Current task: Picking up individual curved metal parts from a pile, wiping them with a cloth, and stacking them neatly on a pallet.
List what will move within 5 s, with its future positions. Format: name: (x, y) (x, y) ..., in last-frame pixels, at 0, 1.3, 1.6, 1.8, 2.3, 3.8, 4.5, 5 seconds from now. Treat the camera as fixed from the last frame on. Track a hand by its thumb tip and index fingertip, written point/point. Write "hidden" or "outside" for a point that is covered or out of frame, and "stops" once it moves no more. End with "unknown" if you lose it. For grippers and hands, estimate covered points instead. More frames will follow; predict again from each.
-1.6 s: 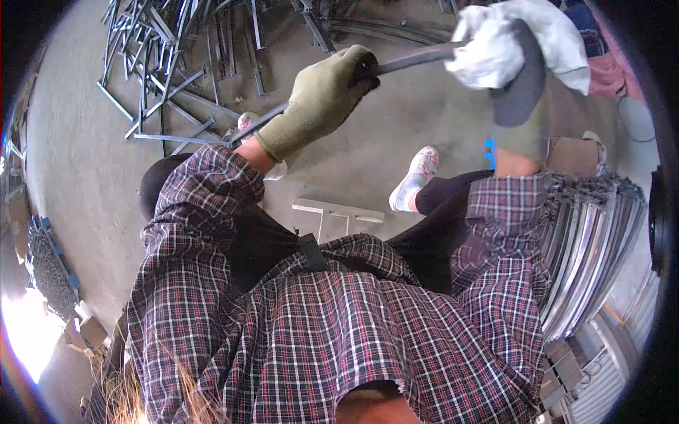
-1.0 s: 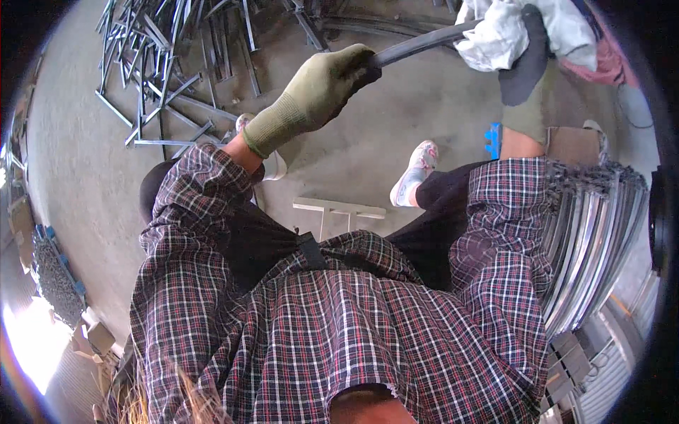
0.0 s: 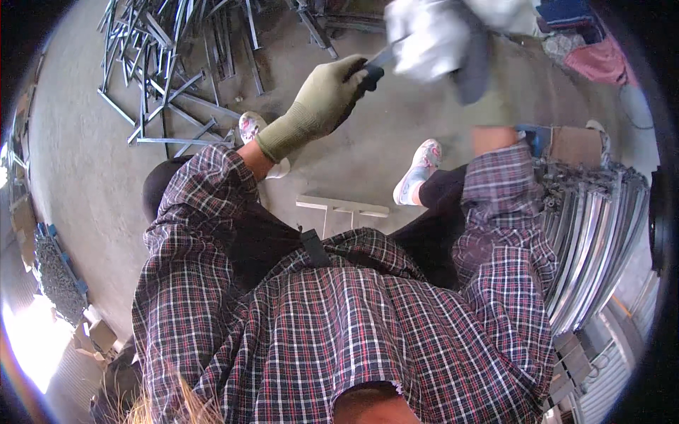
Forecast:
white wiping cloth: (446, 32) hidden hidden hidden hidden hidden (516, 27) (518, 14)
curved metal bar: (378, 61) (376, 80) (402, 83) (389, 77) (353, 80) (361, 59) (391, 76) (383, 84)
left hand: (370, 75)/(370, 75) (374, 73)/(381, 98) (388, 88)/(390, 110) (381, 84)/(384, 103) (369, 71)/(371, 86) (363, 74)/(358, 73) (393, 95)/(378, 89) (385, 103)/(370, 93)

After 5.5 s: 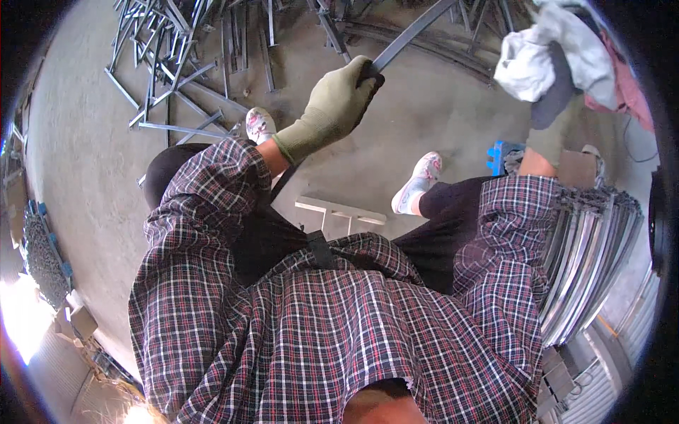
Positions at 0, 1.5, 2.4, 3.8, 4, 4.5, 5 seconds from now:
white wiping cloth: (552, 58) (586, 290) (557, 115) (376, 264) (368, 267) (375, 265) (397, 255)
curved metal bar: (378, 65) (615, 226) hidden hidden hidden hidden hidden
left hand: (374, 80)/(368, 75) (567, 161)/(567, 159) (335, 27)/(342, 33) (372, 15)/(337, 4) (358, 10)/(334, 5) outside outside
right hand: (560, 68)/(550, 39) (586, 287)/(593, 285) (545, 133)/(567, 109) (420, 274)/(397, 209) (415, 277)/(391, 210) (423, 275)/(405, 208) (422, 267)/(419, 212)

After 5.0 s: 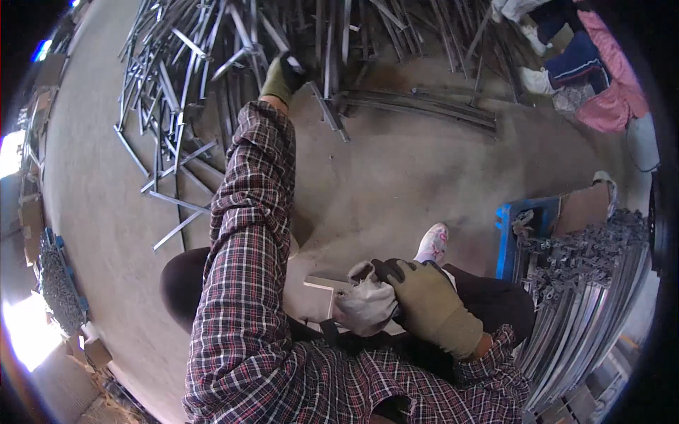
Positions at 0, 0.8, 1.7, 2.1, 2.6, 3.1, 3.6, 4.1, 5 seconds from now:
white wiping cloth: (365, 303) (369, 248) (516, 136) (425, 131) (398, 145) (424, 139) (425, 147) (453, 141) (421, 157)
curved metal bar: (269, 25) (252, 91) (368, 272) (421, 199) (406, 179) (389, 183) (373, 185) (378, 193) (369, 207)
left hand: (277, 47)/(282, 51) (280, 141)/(285, 141) (282, 265)/(265, 250) (328, 193)/(319, 186) (331, 187)/(319, 177) (321, 195)/(313, 185) (327, 194)/(309, 182) (318, 193)/(311, 179) (334, 192)/(322, 176)
right hand: (389, 307)/(376, 268) (397, 261)/(398, 237) (433, 144)/(440, 136) (403, 107)/(418, 107) (417, 119)/(401, 104) (459, 118)/(437, 109) (462, 121)/(436, 120) (482, 121)/(455, 106) (456, 130)/(440, 109)

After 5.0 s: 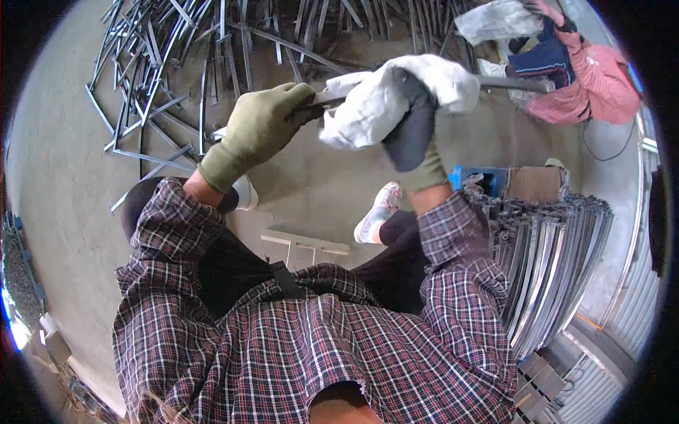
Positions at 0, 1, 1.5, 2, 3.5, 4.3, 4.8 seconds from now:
white wiping cloth: (387, 100) (506, 101) (463, 93) (423, 81) (404, 83) (442, 87) (417, 98)
curved metal bar: (345, 95) (363, 93) (349, 84) (304, 46) (331, 92) (347, 94) (340, 101)
left hand: (312, 109)/(305, 95) (299, 119)/(286, 117) (301, 107)/(285, 99) (258, 74)/(243, 68) (296, 122)/(290, 111) (308, 121)/(299, 111) (312, 126)/(304, 115)
right hand: (418, 78)/(406, 65) (531, 92)/(518, 91) (512, 83)/(500, 81) (429, 98)/(435, 84) (394, 71)/(393, 66) (435, 72)/(421, 58) (442, 85)/(436, 90)

